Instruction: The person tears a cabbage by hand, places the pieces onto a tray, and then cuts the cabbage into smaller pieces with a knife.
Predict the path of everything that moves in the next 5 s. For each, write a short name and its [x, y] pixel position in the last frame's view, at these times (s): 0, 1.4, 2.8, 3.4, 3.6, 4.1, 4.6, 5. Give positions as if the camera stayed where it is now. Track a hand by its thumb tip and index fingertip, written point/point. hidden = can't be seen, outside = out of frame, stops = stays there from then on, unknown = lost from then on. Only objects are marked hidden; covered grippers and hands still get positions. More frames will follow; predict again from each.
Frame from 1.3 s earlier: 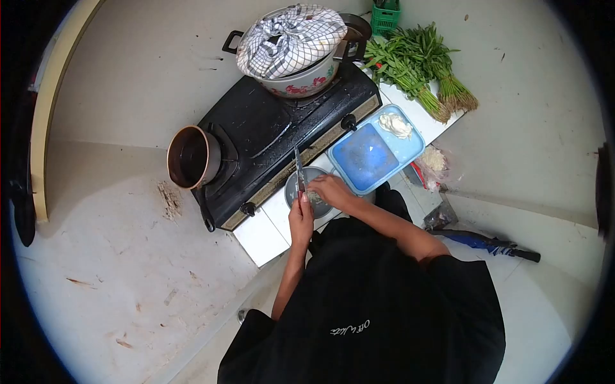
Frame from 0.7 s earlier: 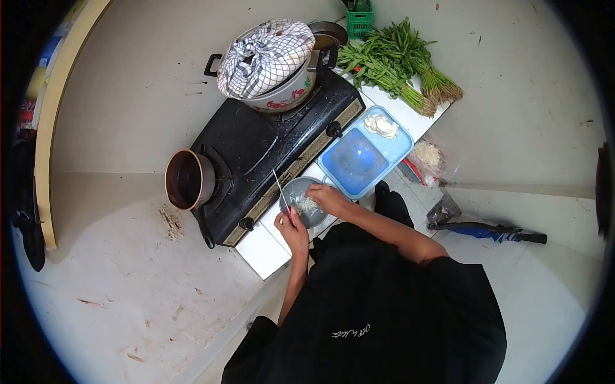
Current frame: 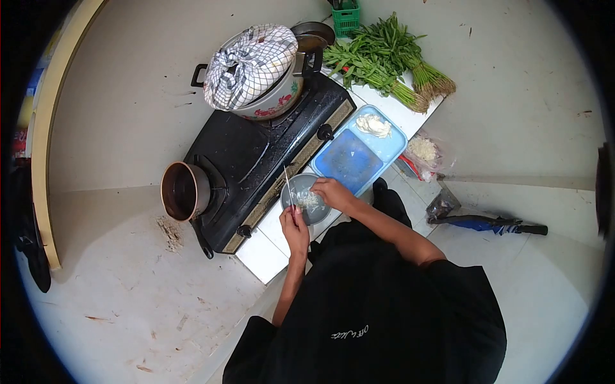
knife with dark red handle: [290, 194] [351, 143] [378, 118] stops
pale cabbage wedge: [374, 126] [381, 129] [391, 142] [386, 153] [390, 148] stops
left hand: [298, 210]/[293, 208] [349, 163]/[339, 160] [381, 140]/[369, 129] [377, 135]/[377, 134] [385, 141]/[385, 140] [377, 139]/[375, 131] [372, 137]/[370, 133] [371, 130]/[374, 132]
right hand: [317, 193]/[311, 191] [389, 115]/[384, 120] [397, 136]/[396, 125] [390, 135]/[387, 133] [391, 131]/[387, 130] [388, 129]/[387, 129] [390, 130]/[387, 130] [398, 128]/[390, 127]

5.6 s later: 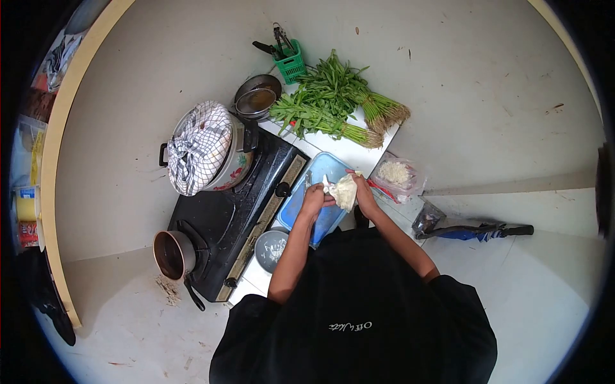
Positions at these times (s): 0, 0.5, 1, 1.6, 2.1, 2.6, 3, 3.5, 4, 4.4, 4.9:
left hand: [322, 183]/[330, 185] [324, 181]/[334, 183] [332, 175]/[326, 171] [335, 183]/[334, 178] [345, 192]/[340, 176] [333, 186]/[334, 179] [337, 186]/[337, 181] [336, 186]/[336, 183] [335, 183]/[334, 181] [329, 181]/[327, 181] [331, 182]/[328, 187]
right hand: [356, 175]/[346, 171] [360, 173]/[347, 170] [364, 172]/[352, 168] [361, 173]/[350, 171] [357, 171]/[351, 170] [347, 179]/[349, 167] [346, 182]/[349, 168] stops

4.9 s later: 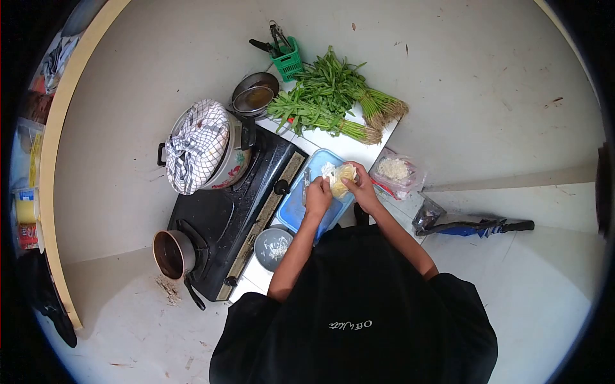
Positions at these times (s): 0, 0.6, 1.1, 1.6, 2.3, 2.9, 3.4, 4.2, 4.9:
right hand: [343, 181]/[346, 164] [344, 180]/[347, 165] [348, 177]/[350, 164] [347, 177]/[349, 165] [345, 172]/[348, 167] [348, 170]/[338, 171] stops

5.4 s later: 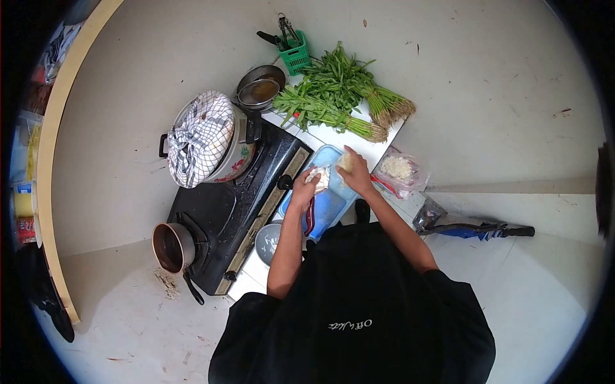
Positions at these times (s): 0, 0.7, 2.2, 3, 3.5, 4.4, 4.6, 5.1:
white cabbage leaf piece: [319, 179] [328, 169] [343, 176] [341, 176] [342, 179] [343, 178] [343, 180] [348, 177]
left hand: [318, 172]/[319, 170] [324, 176]/[316, 167] [333, 185]/[335, 179] [330, 176]/[328, 173] [329, 177]/[326, 174] [333, 184]/[333, 174] [330, 182]/[330, 173] [317, 174]/[318, 169]
right hand: [336, 169]/[347, 146] [337, 174]/[339, 163] [350, 173]/[343, 175] [347, 177]/[345, 172] [340, 182]/[341, 173] [341, 184]/[344, 173] [341, 184]/[344, 173] [349, 181]/[352, 171]

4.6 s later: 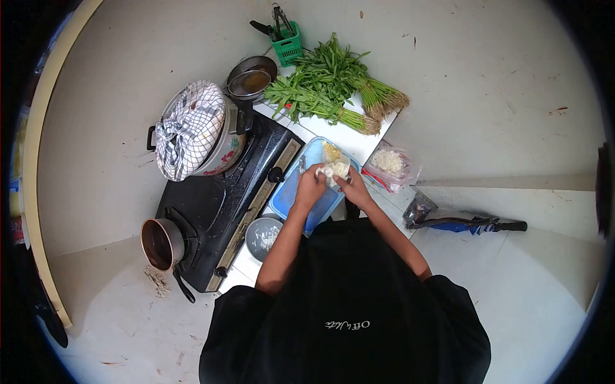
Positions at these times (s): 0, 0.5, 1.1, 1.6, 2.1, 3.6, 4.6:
left hand: [322, 175]/[322, 165] [309, 166]/[310, 162] [324, 169]/[326, 167] [325, 172]/[327, 171] [317, 169]/[322, 170] [338, 173]/[336, 168] [334, 159]/[331, 164]
right hand: [333, 177]/[336, 165] [342, 173]/[344, 163] [343, 171]/[341, 165] [346, 168]/[345, 161] [343, 173]/[344, 162] [352, 168]/[343, 172] [347, 171]/[342, 168]

